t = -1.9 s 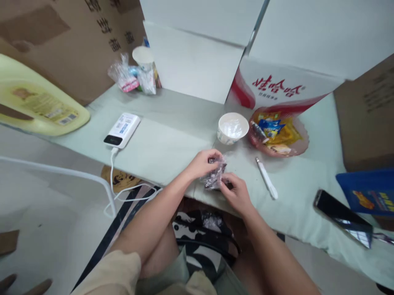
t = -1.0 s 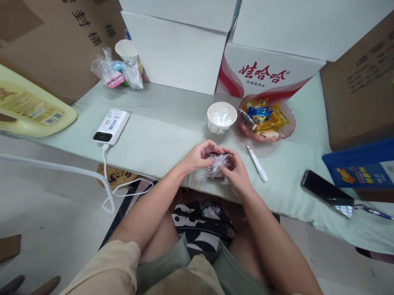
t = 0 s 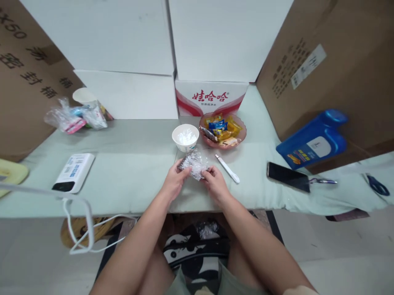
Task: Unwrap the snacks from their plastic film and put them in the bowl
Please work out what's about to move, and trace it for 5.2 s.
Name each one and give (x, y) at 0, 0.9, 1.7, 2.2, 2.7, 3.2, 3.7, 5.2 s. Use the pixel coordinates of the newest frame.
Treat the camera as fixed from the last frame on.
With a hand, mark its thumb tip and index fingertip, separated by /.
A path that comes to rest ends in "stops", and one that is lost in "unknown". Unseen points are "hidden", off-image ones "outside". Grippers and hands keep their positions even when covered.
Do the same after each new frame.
dark brown snack packet: (193, 167) (184, 162) (196, 176) (193, 177) (196, 175) (205, 174) (212, 174) (225, 141)
clear plastic film: (196, 164) (187, 161) (194, 170) (188, 167) (189, 185) (199, 188) (180, 177) (177, 179)
white utility knife: (228, 169) (204, 167) (225, 165) (227, 169) stops
left hand: (194, 165)/(188, 159) (192, 171)/(180, 155) (189, 164)/(189, 164) (186, 167)/(185, 176) (189, 167)/(186, 173) (202, 172)/(197, 171) (169, 158)/(171, 162) (160, 156)/(164, 164)
right hand: (200, 169)/(207, 171) (205, 175)/(202, 179) (224, 169)/(222, 160) (202, 194)/(194, 196) (201, 182)/(200, 174) (201, 175)/(207, 165) (209, 170)/(209, 167) (196, 174)/(198, 161)

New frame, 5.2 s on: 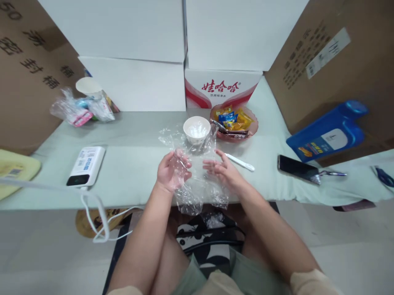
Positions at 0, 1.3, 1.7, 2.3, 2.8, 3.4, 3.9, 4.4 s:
clear plastic film: (194, 172) (205, 169) (200, 170) (204, 176) (200, 203) (202, 176) (202, 176) (206, 172)
left hand: (176, 149)/(181, 157) (184, 165)/(168, 144) (178, 167)/(179, 163) (177, 153)/(174, 159) (189, 167)/(190, 172) (195, 162)/(191, 151) (201, 168)/(201, 159) (198, 168)/(198, 165)
right hand: (213, 166)/(212, 154) (237, 159)/(239, 147) (235, 164)/(232, 164) (234, 166)/(237, 157) (200, 189)/(201, 185) (207, 166)/(208, 165) (213, 166)/(208, 163) (220, 164)/(217, 165)

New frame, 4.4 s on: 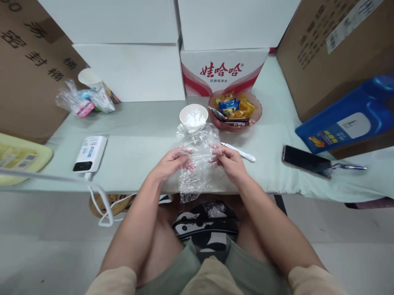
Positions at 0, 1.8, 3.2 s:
clear plastic film: (198, 161) (201, 153) (209, 156)
left hand: (190, 156)/(192, 153) (193, 153)/(192, 146) (211, 158)/(208, 157)

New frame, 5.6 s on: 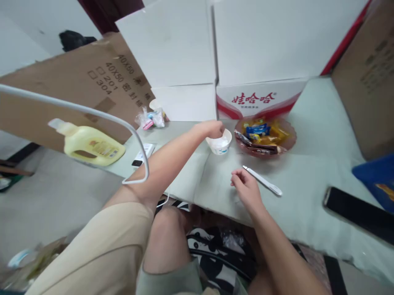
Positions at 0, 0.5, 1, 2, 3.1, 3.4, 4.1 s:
white utility knife: (263, 181) (263, 181) (263, 181) (263, 181) (250, 176) (253, 174) (258, 178)
white snack packet: (159, 119) (157, 117) (171, 121) (223, 168) (209, 156) (220, 177) (215, 173)
clear plastic film: (159, 117) (157, 116) (170, 120) (221, 166) (210, 157) (219, 174) (212, 169)
left hand: (217, 136)/(219, 137) (169, 131)/(164, 126) (170, 126)/(168, 125) (222, 173)/(220, 162) (210, 163)/(203, 150) (214, 168)/(214, 162) (207, 156)/(205, 160)
right hand: (232, 174)/(232, 176) (221, 179)/(224, 183) (211, 181)/(214, 182) (225, 172)/(235, 161) (252, 178)/(247, 177) (256, 176)/(253, 170) (227, 185)/(223, 180)

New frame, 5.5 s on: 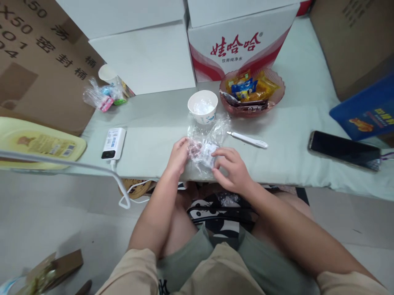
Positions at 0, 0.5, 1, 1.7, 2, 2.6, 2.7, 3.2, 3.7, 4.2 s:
white snack packet: (206, 153) (207, 154) (218, 154) (283, 77) (247, 78) (251, 81) stops
clear plastic film: (206, 145) (202, 152) (205, 149) (211, 151) (208, 150) (200, 153) (198, 155) (203, 148) (213, 145) (210, 144)
left hand: (194, 138)/(193, 143) (195, 151)/(190, 155) (203, 148)/(194, 140) (191, 137)/(186, 133) (187, 131)/(185, 133) (177, 148)/(170, 137) (171, 147)/(164, 139) (189, 166)/(195, 164) (178, 146)/(176, 151) (175, 135)/(174, 139)
right hand: (213, 169)/(212, 172) (213, 168)/(218, 177) (213, 162)/(221, 147) (264, 97)/(280, 61) (251, 91)/(252, 86) (237, 181)/(222, 172) (234, 180)/(226, 177) (225, 160)/(229, 141) (244, 139)/(243, 144) (245, 136)/(248, 141)

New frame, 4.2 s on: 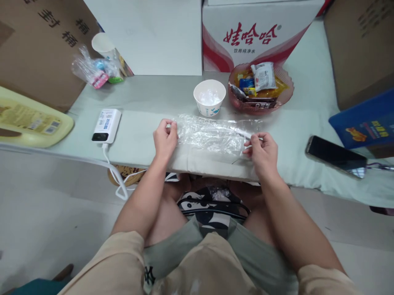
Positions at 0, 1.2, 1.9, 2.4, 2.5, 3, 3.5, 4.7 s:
clear plastic film: (212, 137) (203, 143) (207, 172) (207, 145) (206, 145) (212, 142) (204, 152) (210, 143)
left hand: (177, 123)/(175, 127) (184, 130)/(183, 116) (195, 146)/(197, 130) (201, 139)/(203, 130) (202, 140)/(204, 131) (204, 136)/(204, 130) (195, 139)/(196, 137) (203, 139)/(203, 135)
right hand: (250, 133)/(251, 139) (230, 159)/(220, 154) (207, 163)/(206, 158) (214, 139)/(219, 133) (212, 141)/(215, 137) (217, 139)/(217, 134) (219, 144)/(220, 141) (216, 140)/(219, 134)

